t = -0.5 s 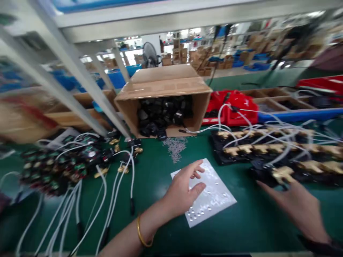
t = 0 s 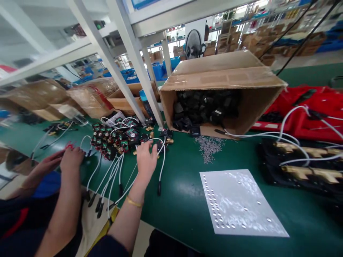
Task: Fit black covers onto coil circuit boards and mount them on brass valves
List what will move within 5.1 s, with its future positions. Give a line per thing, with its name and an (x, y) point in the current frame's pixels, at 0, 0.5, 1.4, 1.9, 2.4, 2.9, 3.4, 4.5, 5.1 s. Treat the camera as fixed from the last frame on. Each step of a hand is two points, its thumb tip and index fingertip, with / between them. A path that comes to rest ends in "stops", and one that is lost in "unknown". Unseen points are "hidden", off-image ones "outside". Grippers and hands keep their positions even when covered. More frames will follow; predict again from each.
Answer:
brass valve with coil board and white cable: (167, 136) (176, 138) (204, 191) (192, 195) (196, 203) (196, 204) (200, 183) stops
black tweezers: hidden hidden (230, 197) (256, 206) (241, 196) (241, 196) (243, 191) (234, 191) (233, 190)
left hand: (157, 145)/(152, 141) (180, 146)/(178, 136) (219, 210)/(207, 179) (199, 202)/(200, 185) (202, 218)/(208, 198) (202, 227)/(202, 190) (212, 201)/(197, 173) (210, 197)/(198, 172) (210, 197)/(198, 172)

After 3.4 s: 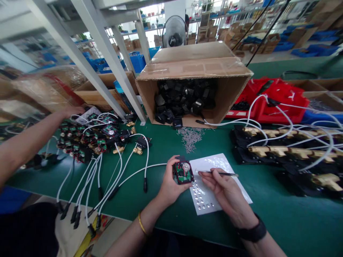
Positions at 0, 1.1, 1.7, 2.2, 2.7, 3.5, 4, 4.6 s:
black plastic cover: (177, 123) (177, 123) (177, 123) (177, 123) (177, 123) (177, 123) (176, 121) (218, 181)
black tweezers: (219, 173) (211, 175) (210, 174) (211, 173) (211, 172) (233, 194) (178, 126) (230, 172)
left hand: (193, 186)/(179, 162) (191, 184)/(180, 162) (191, 183)/(180, 162) (192, 183)/(180, 161) (191, 182)/(178, 160) (187, 180)/(184, 169) (186, 180)/(176, 159) (185, 176)/(178, 158)
right hand: (211, 171)/(210, 172) (202, 171)/(202, 172) (202, 170)/(201, 172) (202, 169)/(202, 171) (200, 169)/(200, 170) (217, 174)/(209, 170) (178, 126)/(178, 127) (217, 176)/(218, 167)

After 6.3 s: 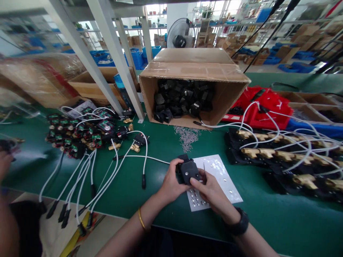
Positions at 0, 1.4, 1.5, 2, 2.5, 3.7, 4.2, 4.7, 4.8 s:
brass valve with coil board and white cable: (186, 172) (194, 171) (194, 171) (194, 171) (194, 171) (194, 172) (195, 173) (193, 168) (194, 170)
black plastic cover: (189, 172) (193, 176) (193, 176) (193, 176) (193, 176) (192, 177) (193, 178) (192, 173) (193, 175)
black tweezers: (204, 171) (232, 170) (227, 147) (198, 136) (199, 136) (214, 176) (209, 184) (207, 177) (215, 176)
left hand: (193, 186)/(182, 162) (175, 156)/(178, 149) (178, 150)/(181, 145) (179, 146)/(181, 146) (185, 155)/(185, 155) (189, 160)/(191, 163) (187, 162)/(192, 166) (184, 161)/(189, 164) (184, 162)/(190, 165)
right hand: (190, 178)/(188, 171) (224, 165)/(216, 162) (218, 148)/(214, 150) (199, 141)/(199, 141) (200, 141)/(199, 141) (211, 175)/(206, 174) (202, 183)/(202, 166) (204, 177)/(199, 162) (212, 173)/(205, 164)

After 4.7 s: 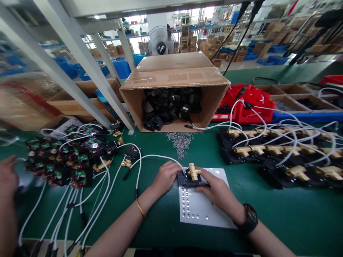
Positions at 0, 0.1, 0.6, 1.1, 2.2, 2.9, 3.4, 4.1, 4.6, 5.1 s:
brass valve with coil board and white cable: (190, 176) (190, 179) (191, 179) (191, 179) (192, 179) (195, 180) (255, 181) (294, 176) (280, 177) (280, 177)
black plastic cover: (189, 182) (190, 184) (191, 184) (191, 184) (191, 185) (195, 185) (251, 188) (286, 180) (277, 182) (277, 182)
black tweezers: (204, 186) (212, 183) (192, 145) (195, 146) (213, 193) (213, 194) hidden hidden hidden (222, 197)
left hand: (179, 171)/(185, 173) (179, 172)/(185, 174) (173, 157)/(175, 152) (171, 157)/(173, 155) (188, 194)/(188, 195) (169, 168)/(168, 168) (269, 159)/(261, 133) (199, 183)/(194, 169) (125, 184)/(127, 185) (139, 154)/(128, 148)
right hand: (201, 185)/(194, 169) (208, 180)/(201, 171) (191, 149)/(189, 147) (192, 149)/(193, 148) (210, 191)/(205, 191) (207, 194)/(204, 168) (233, 186)/(246, 169) (270, 181)/(295, 172) unknown

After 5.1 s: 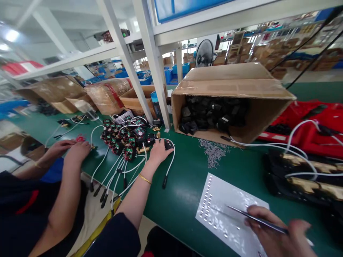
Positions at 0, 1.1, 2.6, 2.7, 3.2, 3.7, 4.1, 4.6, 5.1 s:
brass valve with coil board and white cable: (165, 146) (175, 174) (201, 204) (199, 193) (199, 185) stops
black tweezers: (258, 220) (245, 197) (239, 202) (239, 201) (230, 190) (230, 190) (229, 189) stops
left hand: (172, 149)/(165, 141) (184, 187)/(171, 162) (205, 224)/(208, 198) (204, 217)/(201, 184) (208, 205)/(196, 175) (208, 204)/(197, 177) (208, 203)/(197, 176) (208, 202)/(198, 176) (206, 198)/(196, 172)
right hand: (294, 215)/(254, 216) (236, 190)/(232, 193) (224, 193)/(225, 195) (224, 194)/(227, 197) (223, 188)/(225, 190) (219, 187)/(220, 187) (216, 186)/(218, 187) stops

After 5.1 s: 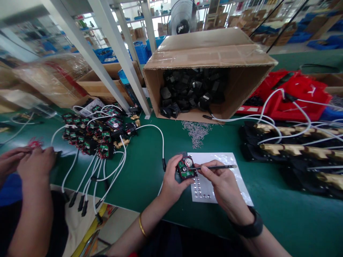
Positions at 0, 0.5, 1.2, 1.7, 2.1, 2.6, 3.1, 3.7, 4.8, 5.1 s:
brass valve with coil board and white cable: (186, 168) (186, 167) (188, 165) (187, 165) (191, 171) (201, 176) (194, 171) (194, 172) (204, 173) (206, 173)
black plastic cover: (174, 109) (174, 109) (179, 108) (222, 170) (228, 170) (208, 178) (199, 172) (195, 173) (201, 178) (205, 178)
black tweezers: (214, 168) (218, 168) (186, 106) (205, 134) (229, 167) (216, 175) (212, 171) (213, 175) (217, 175) (217, 141)
left hand: (194, 180)/(182, 158) (191, 177)/(188, 167) (190, 175)/(174, 153) (192, 175)/(183, 156) (200, 181)/(193, 162) (209, 190)/(201, 162) (201, 186)/(191, 161) (200, 186)/(191, 162) (168, 129)/(177, 130) (195, 150)/(199, 145)
right hand: (201, 167)/(203, 167) (205, 168)/(205, 168) (185, 108)/(184, 109) (247, 183)/(228, 168) (220, 169)/(217, 160) (209, 177)/(203, 165) (199, 180)/(197, 171) (194, 183)/(198, 172) (228, 191)/(212, 181) (208, 147)/(211, 149)

